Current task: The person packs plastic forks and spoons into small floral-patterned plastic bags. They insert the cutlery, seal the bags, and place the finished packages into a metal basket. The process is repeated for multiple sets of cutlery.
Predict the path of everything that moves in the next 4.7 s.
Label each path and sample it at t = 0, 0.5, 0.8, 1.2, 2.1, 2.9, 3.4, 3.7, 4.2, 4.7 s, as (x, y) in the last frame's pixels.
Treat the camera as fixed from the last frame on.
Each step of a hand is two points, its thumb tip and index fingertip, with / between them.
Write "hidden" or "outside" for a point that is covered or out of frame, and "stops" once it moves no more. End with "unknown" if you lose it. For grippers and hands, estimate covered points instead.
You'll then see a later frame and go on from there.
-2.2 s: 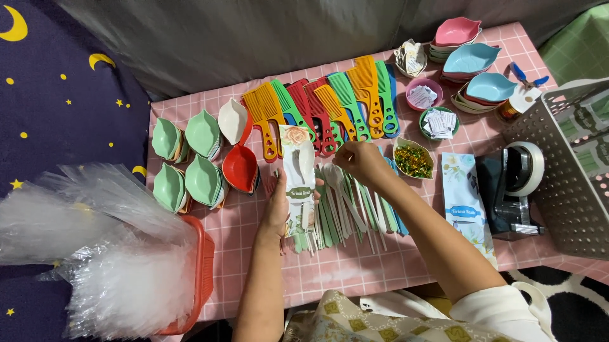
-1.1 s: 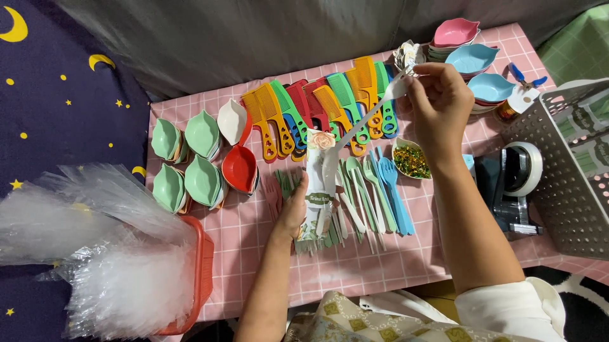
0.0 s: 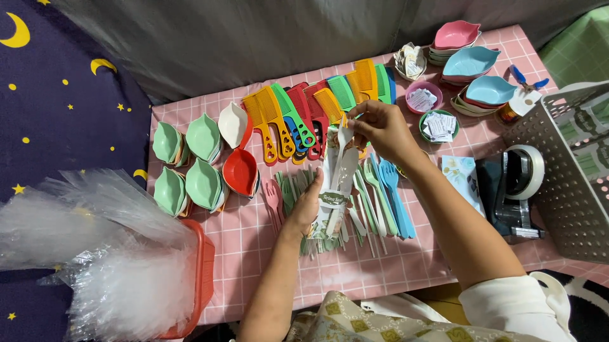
rose-patterned cutlery bag: (335, 184) (331, 184) (331, 182) (328, 181) (302, 179) (298, 182) (302, 182) (304, 182) (334, 190) (339, 192)
white plastic fork: (339, 160) (335, 177) (336, 186) (329, 191) (303, 191) (299, 191) (302, 191) (304, 192) (334, 199) (338, 200)
white plastic chopstick: (371, 220) (371, 220) (371, 220) (371, 220) (371, 220) (371, 220) (371, 220) (373, 208) (395, 112) (366, 129)
left hand: (320, 172)/(319, 168) (316, 170)/(316, 167) (317, 171)/(311, 167) (312, 167)/(309, 165) (285, 163)/(315, 168) (276, 168)/(316, 174) (285, 166)/(316, 173) (282, 166)/(321, 177) (316, 180)/(319, 177) (325, 180)/(327, 178)
right hand: (351, 125)/(346, 117) (346, 140)/(341, 134) (346, 148)/(337, 143) (341, 152)/(330, 148) (341, 144)/(338, 141) (360, 183)/(359, 170) (362, 184)/(358, 167) (359, 176)/(352, 163) (415, 74)/(426, 59) (384, 90)/(391, 73)

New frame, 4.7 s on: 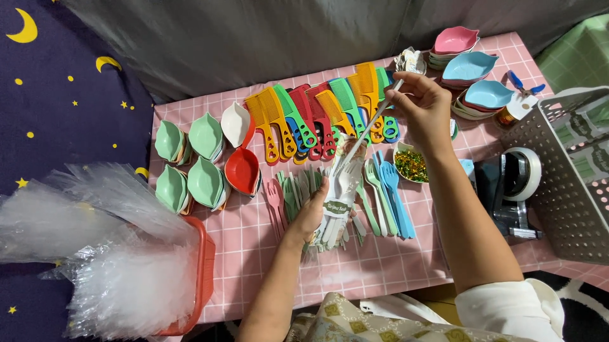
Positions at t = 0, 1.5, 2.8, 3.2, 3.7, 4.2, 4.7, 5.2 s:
rose-patterned cutlery bag: (340, 192) (337, 191) (337, 176) (334, 177) (332, 193) (357, 156) (362, 156) (364, 164)
white plastic fork: (339, 199) (337, 198) (339, 183) (336, 185) (335, 200) (358, 165) (361, 167) (364, 175)
white plastic chopstick: (368, 128) (340, 159) (334, 164) (329, 174) (327, 191) (350, 157) (355, 157) (357, 167)
left hand: (326, 180)/(328, 178) (324, 176)/(335, 177) (320, 156)/(317, 156) (314, 142)/(318, 145) (297, 136)/(346, 141) (347, 215)/(347, 198) (350, 210)/(353, 206) (356, 219)/(357, 210)
right hand: (385, 92)/(392, 75) (345, 124)/(340, 114) (340, 112)/(334, 104) (343, 116)/(331, 112) (335, 142)/(328, 138) (375, 90)/(368, 84) (372, 92)/(373, 89) (370, 97)/(366, 93)

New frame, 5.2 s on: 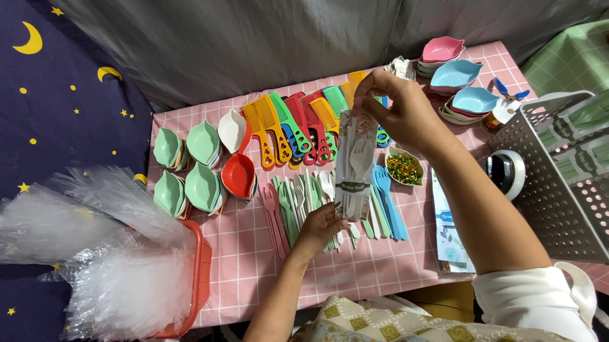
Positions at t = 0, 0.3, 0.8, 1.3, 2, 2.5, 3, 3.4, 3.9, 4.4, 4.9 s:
rose-patterned cutlery bag: (355, 165) (355, 164) (351, 164) (397, 165) (441, 183) (382, 182) (359, 183) (355, 180) (355, 181) (313, 159) (312, 160)
white plastic fork: (355, 176) (356, 174) (352, 174) hidden hidden hidden hidden hidden hidden (326, 173) (323, 173)
left hand: (349, 219)/(350, 211) (347, 217)/(347, 214) (345, 211)/(347, 208) (343, 215)/(346, 201) (323, 208)/(328, 194) (379, 168)/(377, 157) (343, 161)/(337, 141) (343, 166)/(350, 152) (352, 185)/(351, 163) (292, 148)/(284, 136) (282, 149)/(278, 138)
right hand: (357, 101)/(353, 97) (356, 101)/(351, 98) (356, 100)/(365, 72) (416, 139)/(409, 137) (461, 167)/(454, 162) (391, 157)/(391, 156) (385, 142)/(406, 125) (373, 171)/(372, 151) (372, 153)/(367, 150) (360, 222)/(355, 188) (356, 214)/(351, 191)

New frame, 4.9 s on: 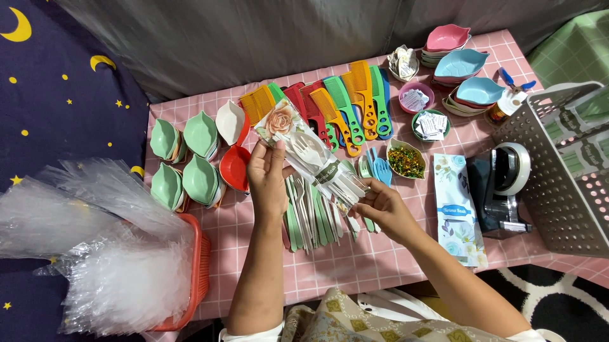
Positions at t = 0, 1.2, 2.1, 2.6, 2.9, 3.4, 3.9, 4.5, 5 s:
rose-patterned cutlery bag: (311, 155) (311, 155) (320, 161) (343, 183) (349, 178) (349, 175) (342, 173) (328, 165) (332, 151)
white plastic fork: (323, 168) (322, 169) (329, 176) (347, 199) hidden hidden hidden hidden hidden
left hand: (280, 143)/(276, 132) (281, 145)/(279, 138) (293, 146)/(298, 152) (322, 166)/(327, 170) (326, 170)/(337, 169) (321, 164)/(328, 160) (312, 185)/(346, 202) (328, 203)/(333, 182) (338, 200)/(338, 176)
right hand: (356, 210)/(351, 186) (350, 209)/(352, 200) (349, 214)/(353, 215) (372, 160)/(368, 141) (361, 154)/(359, 150) (366, 154)/(362, 152) (359, 161)/(354, 158) (369, 209)/(356, 207) (469, 203)/(470, 188)

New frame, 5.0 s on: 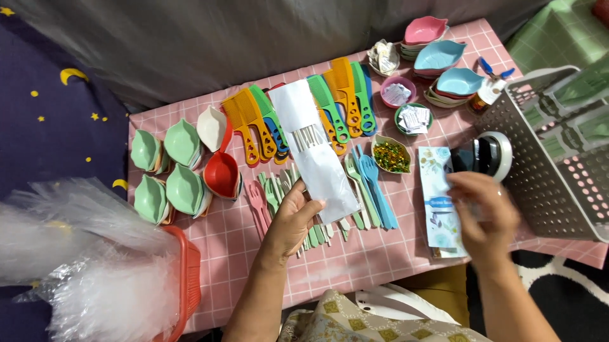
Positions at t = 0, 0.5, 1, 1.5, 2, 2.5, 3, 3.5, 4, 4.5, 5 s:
rose-patterned cutlery bag: (315, 151) (331, 147) (332, 150) (335, 150) (340, 151) (339, 152) (334, 151) (337, 149) (334, 149) (334, 154) (340, 179)
piece of clear tape: hidden (497, 199) (503, 201) (501, 216) (497, 224) (496, 223) (485, 245) (369, 189) (358, 182) (352, 176) hidden
left hand: (324, 201)/(323, 176) (338, 197)/(337, 172) (338, 198)/(338, 173) (341, 199)/(341, 173) (345, 200)/(346, 177) (343, 202)/(345, 178) (341, 202)/(341, 176) (349, 209)/(351, 188) (348, 213)/(349, 184) (344, 218)/(347, 190) (327, 201)/(340, 188)
right hand: (453, 195)/(454, 180) (510, 208)/(504, 206) (511, 213)/(507, 214) (503, 228)/(503, 225) (504, 231)/(498, 232) (499, 228)/(496, 228) (495, 239)/(490, 242) (363, 215)/(366, 216) (356, 206)/(363, 207) (365, 196)/(379, 188) (372, 188)/(369, 188)

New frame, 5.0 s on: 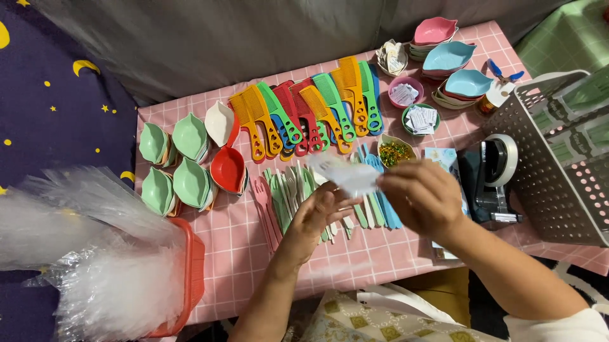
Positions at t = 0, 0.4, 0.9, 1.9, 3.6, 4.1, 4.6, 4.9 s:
rose-patterned cutlery bag: (346, 175) (351, 176) (358, 176) (359, 171) hidden hidden (593, 84) (597, 82)
left hand: (333, 196)/(346, 184) (343, 234)/(340, 210) (344, 238)/(342, 229) (330, 226)/(336, 230) (231, 218)/(234, 210) stops
right hand: (378, 184)/(375, 184) (367, 130)/(362, 124) (370, 119)/(369, 116) (386, 117)/(383, 120) unknown

